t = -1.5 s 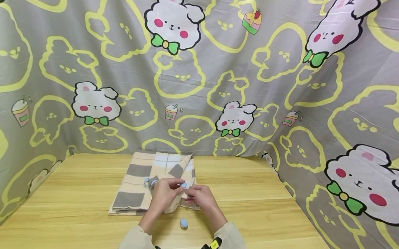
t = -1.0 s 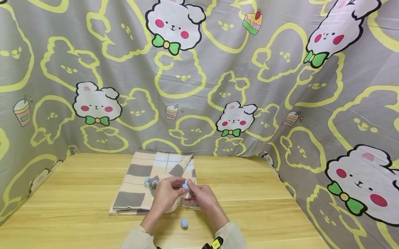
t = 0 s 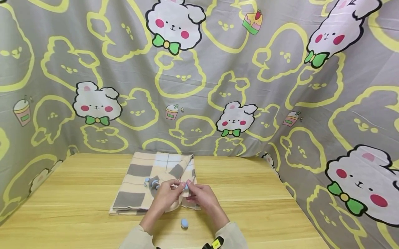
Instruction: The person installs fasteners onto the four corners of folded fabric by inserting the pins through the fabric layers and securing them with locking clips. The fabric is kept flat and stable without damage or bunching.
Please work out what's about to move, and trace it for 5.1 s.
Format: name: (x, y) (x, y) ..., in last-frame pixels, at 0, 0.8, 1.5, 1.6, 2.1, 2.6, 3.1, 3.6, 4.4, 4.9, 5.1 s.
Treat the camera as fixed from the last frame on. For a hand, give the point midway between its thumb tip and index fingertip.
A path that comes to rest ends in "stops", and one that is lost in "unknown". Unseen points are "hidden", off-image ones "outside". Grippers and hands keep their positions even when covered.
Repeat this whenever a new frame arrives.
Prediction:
light blue round fastener clip: (186, 186) (185, 186) (186, 187) (186, 187) (186, 188) (185, 186) (179, 183) (159, 177) (161, 178) (163, 181) (163, 181)
left hand: (184, 186) (183, 187) (184, 187) (185, 187) (184, 187) (184, 195) (175, 187) (156, 183) stops
right hand: (186, 187) (185, 188) (185, 188) (185, 188) (185, 188) (186, 187) (188, 187) (188, 189) (191, 192) (196, 201) (198, 204)

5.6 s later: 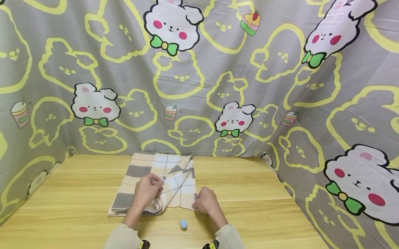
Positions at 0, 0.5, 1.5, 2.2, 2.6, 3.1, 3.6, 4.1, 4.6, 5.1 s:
small fastener pin: hidden hidden hidden hidden hidden hidden hidden hidden (197, 189) (187, 191)
left hand: (161, 184) (175, 189) (185, 196) (184, 193) stops
right hand: (199, 207) (197, 204) (187, 192) (188, 189) (188, 189) (194, 185) (201, 194) (204, 200) (192, 196) (187, 197)

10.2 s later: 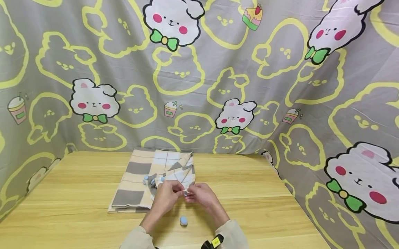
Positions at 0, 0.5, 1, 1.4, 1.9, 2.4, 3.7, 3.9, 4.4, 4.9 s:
light blue round fastener clip: (183, 221) (183, 221) (183, 221) (183, 221) (185, 220) (184, 220) (179, 182) (179, 182) stops
left hand: (183, 194) (182, 193) (182, 192) (182, 202) (186, 223) (183, 225) (181, 183) stops

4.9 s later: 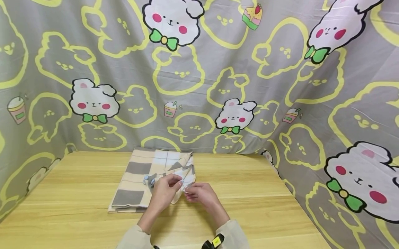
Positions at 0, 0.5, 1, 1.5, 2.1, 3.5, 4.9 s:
light blue round fastener clip: (182, 182) (184, 183) (186, 184) (187, 183) (186, 185) (186, 186) (189, 195)
left hand: (182, 182) (185, 184) (186, 183) (182, 185) (185, 186) (186, 188) (190, 198)

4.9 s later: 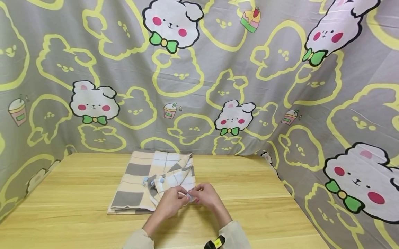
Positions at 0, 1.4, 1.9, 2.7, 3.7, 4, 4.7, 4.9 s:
light blue round fastener clip: (161, 181) (161, 181) (161, 181) (166, 184) (186, 189) (187, 189) (188, 195) (188, 195)
left hand: (190, 199) (158, 180) (158, 183) (161, 185) (183, 192) (187, 195) (183, 190) (165, 183)

